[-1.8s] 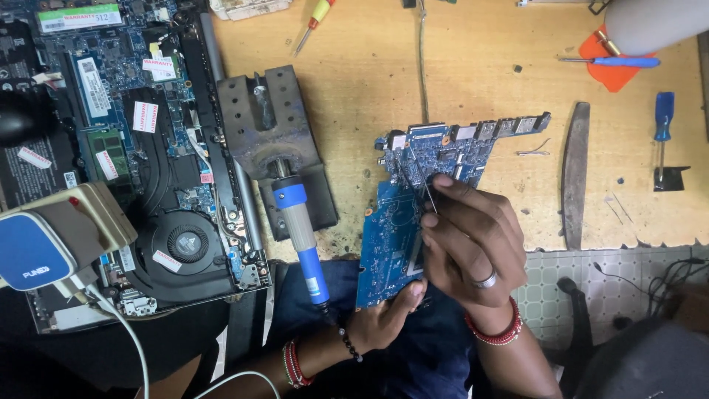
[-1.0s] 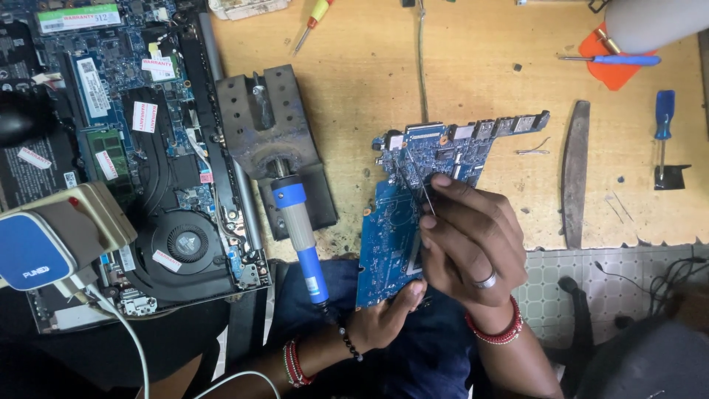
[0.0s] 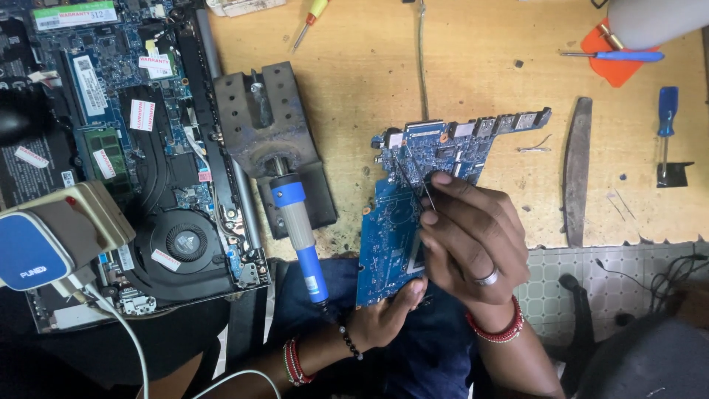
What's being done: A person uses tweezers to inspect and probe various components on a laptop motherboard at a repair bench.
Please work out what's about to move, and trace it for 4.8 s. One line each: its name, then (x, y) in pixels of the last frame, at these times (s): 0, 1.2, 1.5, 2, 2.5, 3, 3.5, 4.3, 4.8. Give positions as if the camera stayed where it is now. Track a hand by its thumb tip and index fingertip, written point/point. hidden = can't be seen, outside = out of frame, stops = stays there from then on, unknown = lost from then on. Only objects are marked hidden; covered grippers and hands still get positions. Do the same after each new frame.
blue laptop motherboard: (411, 204) (411, 202) (411, 202) (410, 201) (406, 201) (402, 198) (402, 199) (404, 205) (393, 200)
black metal tweezers: (424, 193) (430, 190) (430, 191) (429, 189) (430, 192) (432, 188) (431, 189) (583, 325) (513, 306)
right hand: (426, 232)/(428, 219) (433, 223)/(436, 218) (432, 226)/(435, 218) (436, 221)/(435, 212) (431, 224)/(434, 217) (435, 213)/(436, 210) (429, 214)/(435, 210) (603, 341)/(598, 333) (521, 313)/(518, 306)

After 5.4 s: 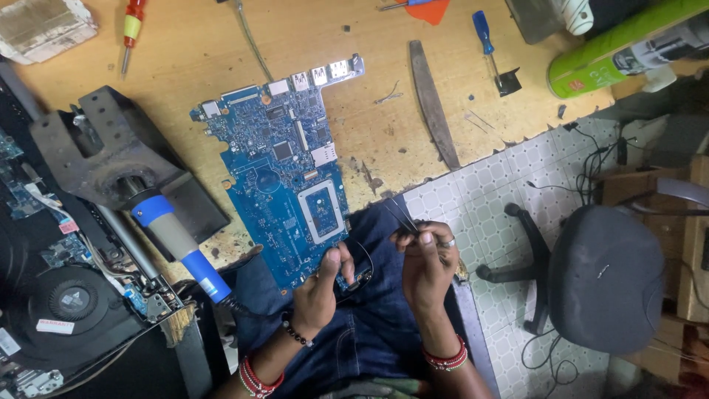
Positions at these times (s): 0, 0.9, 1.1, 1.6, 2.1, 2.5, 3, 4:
blue laptop motherboard: (284, 181) (281, 182) (279, 180) (287, 183) (293, 181) (292, 184) (289, 186) (303, 180)
black metal tweezers: (417, 232) (439, 219) (437, 217) (458, 230) (481, 222) (482, 222) (517, 254) (316, 156)
left hand: (332, 255)/(351, 277) (333, 255)/(351, 269) (332, 255)/(351, 267) (330, 256)/(350, 278) (332, 256)/(350, 278) (331, 256)/(346, 279) (329, 257)/(344, 286) (328, 241)/(341, 265)
right hand: (425, 234)/(419, 231) (436, 229)/(437, 221) (434, 225)/(433, 226) (457, 233)/(457, 219) (466, 213)/(466, 215) (477, 217)/(465, 215) (525, 256)/(499, 232) (312, 165)/(322, 150)

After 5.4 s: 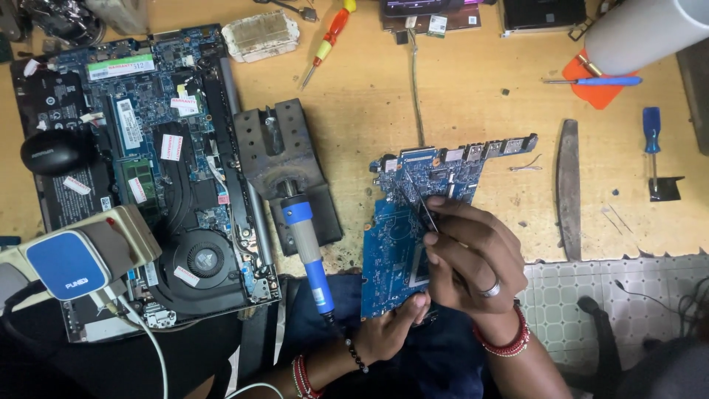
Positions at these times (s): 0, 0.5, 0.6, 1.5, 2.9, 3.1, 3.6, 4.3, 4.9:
right hand: (433, 248)/(433, 238) (435, 246)/(431, 235) (429, 248)/(427, 237) (435, 246)/(432, 235) (424, 256)/(426, 246) (423, 259)/(423, 244) (416, 250)/(422, 237) (434, 255)/(441, 262) (434, 248)/(440, 259)

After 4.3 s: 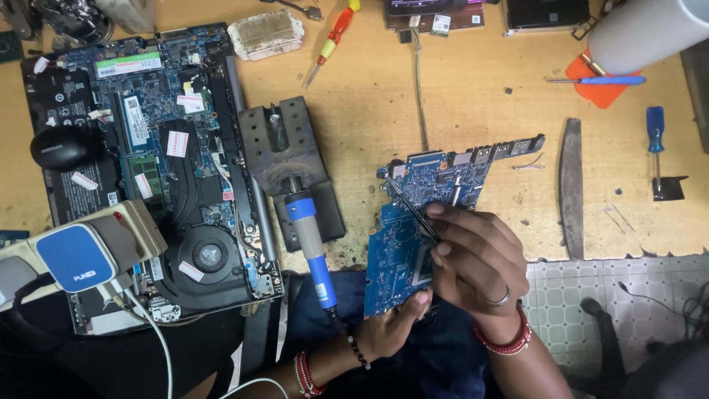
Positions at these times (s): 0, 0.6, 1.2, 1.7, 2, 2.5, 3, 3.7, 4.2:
black metal tweezers: (421, 218) (421, 218) (422, 218) (423, 213) (422, 216) (423, 213) (433, 233) (429, 232) (427, 229)
left hand: (424, 296)/(419, 322) (428, 300)/(421, 324) (429, 300)/(421, 323) (429, 300)/(422, 325) (429, 299)/(423, 325) (426, 297)/(422, 325) (428, 299)/(425, 321) (429, 303)/(444, 281) (429, 303)/(441, 290)
right hand: (437, 250)/(444, 257) (437, 243)/(442, 254) (437, 241)/(439, 249) (435, 237)/(440, 243) (431, 241)/(438, 246) (438, 237)/(438, 244) (449, 265)/(453, 270) (441, 270)/(447, 270) (440, 263)/(442, 265)

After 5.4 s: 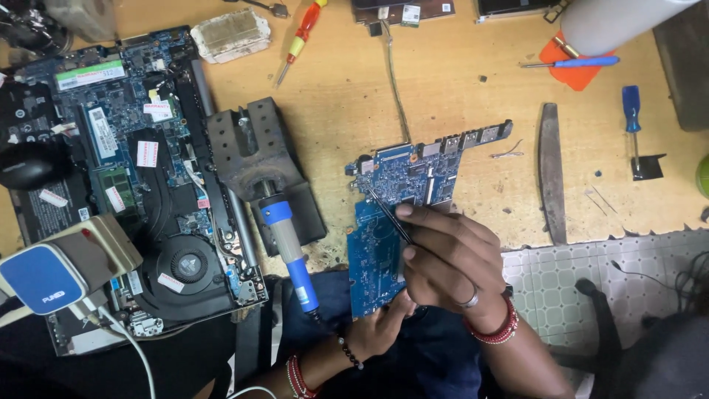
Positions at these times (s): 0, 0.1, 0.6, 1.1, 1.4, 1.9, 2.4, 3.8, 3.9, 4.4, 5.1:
black metal tweezers: (395, 222) (400, 225) (408, 225) (403, 225) (400, 222) (397, 223) (396, 219) (438, 238) (507, 229) (547, 183) (514, 221)
right hand: (408, 252)/(407, 257) (415, 256)/(416, 263) (420, 256)/(421, 260) (415, 261)/(417, 262) (407, 251)/(411, 255) (407, 250)/(410, 256) (405, 245)/(403, 250) (443, 275)/(452, 260) (489, 268)/(448, 252) (529, 193)/(546, 178) (494, 215)/(508, 208)

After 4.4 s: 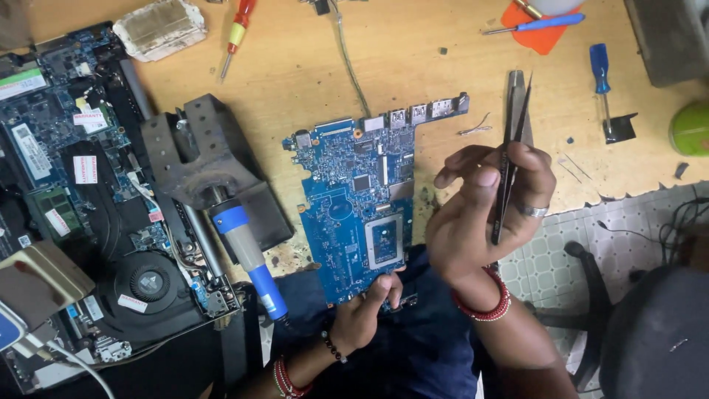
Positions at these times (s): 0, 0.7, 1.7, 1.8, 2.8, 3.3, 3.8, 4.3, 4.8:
black metal tweezers: (510, 161) (479, 205) (403, 222) stops
left hand: (389, 276)/(391, 305) (387, 277)/(392, 308) (386, 277)/(406, 279) (386, 279)/(405, 281) (385, 281)/(391, 310) stops
right hand: (491, 174)/(508, 155) (455, 201)/(473, 191) (385, 224)/(397, 211) (377, 227)/(390, 213) (385, 219)/(388, 208) (383, 219)/(386, 207) stops

